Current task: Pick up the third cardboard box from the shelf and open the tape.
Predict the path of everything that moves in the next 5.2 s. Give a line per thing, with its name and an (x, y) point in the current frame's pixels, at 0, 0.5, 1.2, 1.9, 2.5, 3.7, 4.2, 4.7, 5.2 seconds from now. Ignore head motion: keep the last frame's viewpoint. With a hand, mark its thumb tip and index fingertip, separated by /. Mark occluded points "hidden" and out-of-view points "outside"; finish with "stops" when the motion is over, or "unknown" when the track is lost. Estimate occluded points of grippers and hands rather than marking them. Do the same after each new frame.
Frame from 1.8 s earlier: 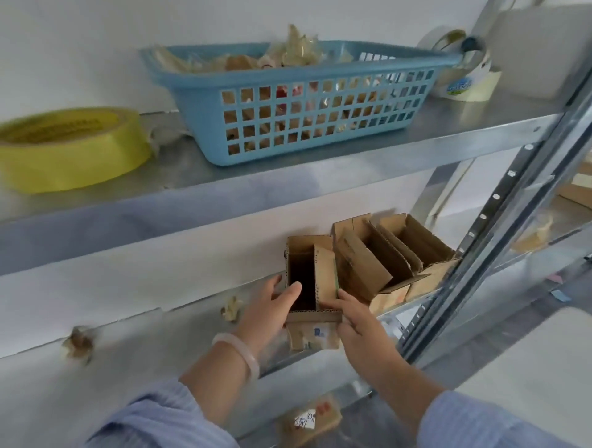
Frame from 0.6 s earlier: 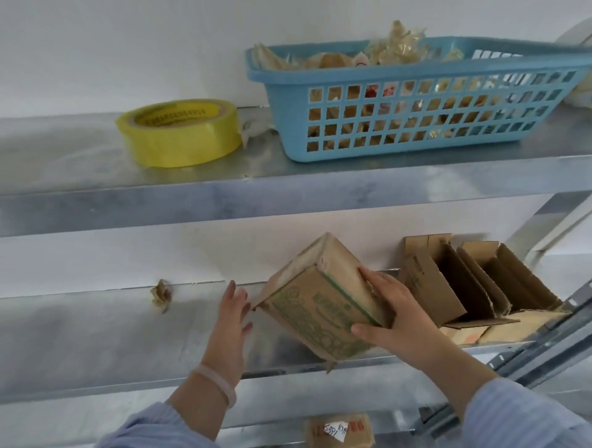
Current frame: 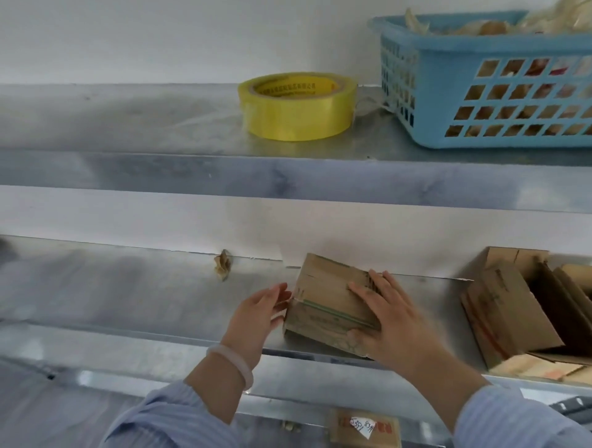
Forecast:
small cardboard box with green print: (335, 305) (331, 302) (337, 303) (332, 309) (326, 306) (326, 306) (325, 313) stops
left hand: (280, 288)/(293, 287) (297, 299)/(302, 299) (299, 308)/(297, 311) (285, 318)/(287, 323) (289, 308)/(295, 302) (293, 269)/(303, 277) (292, 282)/(290, 288) (285, 268)/(285, 275) (291, 280)/(286, 276)
right hand: (346, 329)/(348, 280) (335, 318)/(337, 272) (324, 317)/(328, 278) (315, 326)/(318, 291) (315, 327)/(319, 292) (313, 326)/(318, 288) (313, 336)/(312, 294) stops

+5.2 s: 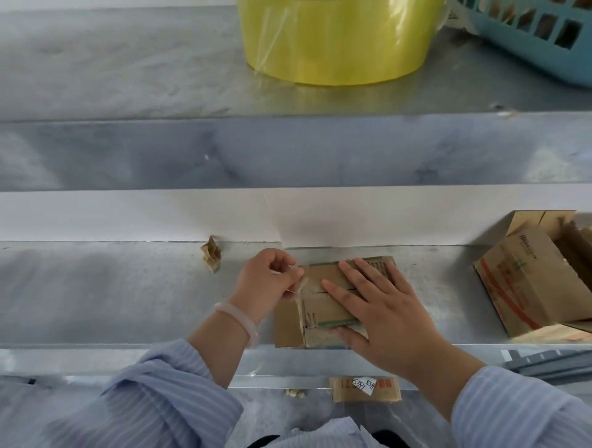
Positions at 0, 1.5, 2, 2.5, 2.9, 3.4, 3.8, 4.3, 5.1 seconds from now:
strip of packing tape with torn brown paper: hidden hidden hidden hidden hidden (298, 282) (297, 281) (303, 278) (313, 268)
left hand: (301, 269)/(295, 265) (304, 285)/(299, 279) (297, 284)/(296, 280) (296, 299)/(299, 303) (290, 297)/(294, 304) (281, 274)/(278, 273) (284, 273)/(292, 285) (301, 280)/(293, 286) (307, 264)/(309, 265)
right hand: (335, 327)/(327, 281) (328, 316)/(331, 249) (325, 320)/(330, 255) (324, 319)/(330, 255) (325, 319)/(329, 256) (324, 320)/(329, 257) (323, 320)/(328, 258) (326, 319)/(329, 256) (326, 309)/(330, 251)

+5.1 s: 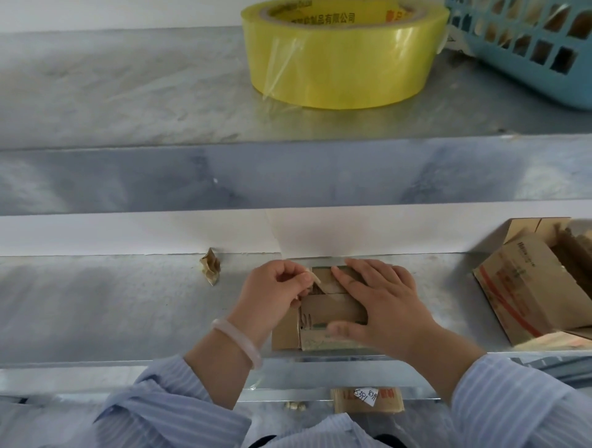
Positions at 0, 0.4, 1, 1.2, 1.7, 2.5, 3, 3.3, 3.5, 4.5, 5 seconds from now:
small cardboard box with green print: (338, 309) (334, 310) (331, 312) (331, 311) (337, 312) (340, 309) (343, 310) (348, 307) (351, 307) (356, 304) (357, 302)
strip of packing tape with torn brown paper: (315, 280) (318, 284) (320, 278) (321, 279) (343, 267) (357, 281) (349, 283) (397, 268) (390, 277) (398, 292) (392, 286)
left hand: (309, 276)/(311, 277) (314, 285)/(321, 284) (314, 298)/(312, 265) (313, 295)/(307, 262) (314, 291)/(312, 263) (337, 299)/(320, 263) (347, 310)/(329, 265) (347, 306)/(327, 265) (346, 307)/(327, 264) (342, 303)/(338, 276) (359, 296)/(351, 268)
right hand: (329, 322)/(331, 262) (321, 280)/(317, 285) (328, 284)/(330, 291) (332, 283)/(334, 290) (361, 268)/(364, 275) (361, 297)/(350, 281) (353, 289)/(364, 281) (415, 278)/(416, 276) (408, 284)/(396, 276) (398, 292)/(399, 291) (403, 326)/(401, 312)

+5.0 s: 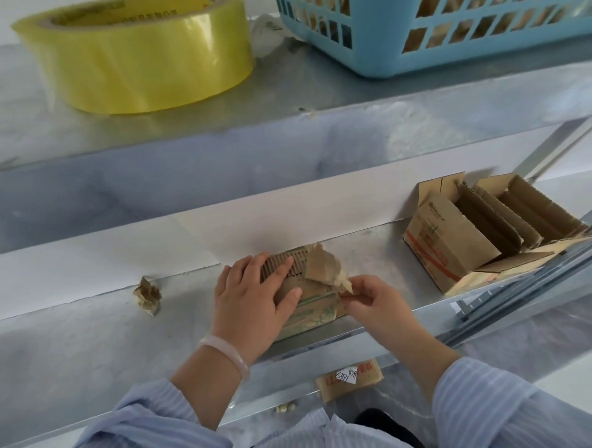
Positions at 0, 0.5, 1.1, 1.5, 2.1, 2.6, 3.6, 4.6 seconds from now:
strip of packing tape with torn brown paper: (327, 269) (327, 273) (332, 267) (331, 276) (330, 278) (330, 278) stops
left hand: (295, 287)/(286, 261) (295, 291)/(285, 266) (298, 293)/(290, 268) (293, 297)/(291, 271) (292, 296)/(291, 271) (292, 296)/(290, 273) (292, 300)/(291, 272) (292, 301)/(292, 275)
right hand: (344, 304)/(339, 291) (334, 300)/(351, 310) (347, 266)/(345, 267) (332, 252)/(324, 256) (317, 253)/(329, 267) (320, 266)/(327, 270) (320, 264)/(330, 268) (324, 269)/(331, 268)

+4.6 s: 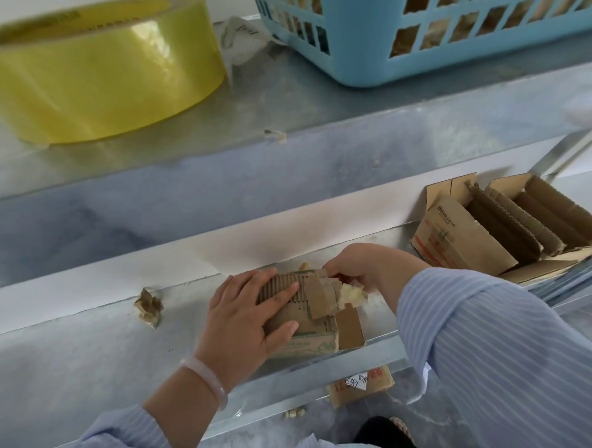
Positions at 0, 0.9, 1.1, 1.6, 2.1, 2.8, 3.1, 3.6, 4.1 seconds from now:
strip of packing tape with torn brown paper: (333, 295) (332, 294) (332, 295) (331, 294) (334, 295) (330, 293) (339, 289) (347, 311) (350, 322)
right hand: (326, 280)/(333, 280) (326, 241)/(324, 250) (331, 249)/(331, 256) (334, 269)/(327, 254) (336, 284)/(330, 278) (310, 253)/(329, 277) (330, 279)/(344, 279) (327, 287)/(330, 277) (341, 301)/(341, 301)

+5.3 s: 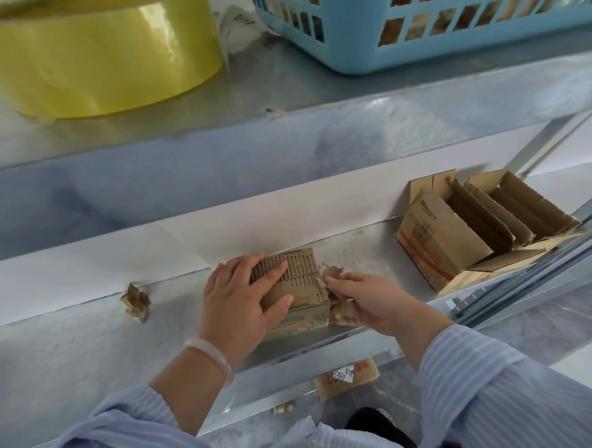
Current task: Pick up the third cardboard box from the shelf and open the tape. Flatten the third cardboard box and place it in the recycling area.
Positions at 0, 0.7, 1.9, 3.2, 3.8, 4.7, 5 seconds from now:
small cardboard box with green print: (288, 294) (289, 294) (288, 292) (245, 314) (239, 334) (251, 348) (253, 348)
strip of packing tape with torn brown paper: (337, 292) (327, 260) (328, 250) stops
left hand: (287, 294)/(280, 267) (287, 293)/(280, 267) (289, 293)/(279, 259) (241, 322)/(203, 281) (157, 380)/(171, 313) (238, 368)/(228, 324) (250, 360)/(229, 329)
right hand: (322, 283)/(323, 290) (318, 262)/(320, 259) (359, 249)/(369, 227) (256, 317)/(271, 259) (310, 324)/(282, 286) (287, 342)/(293, 283) (277, 343)/(278, 283)

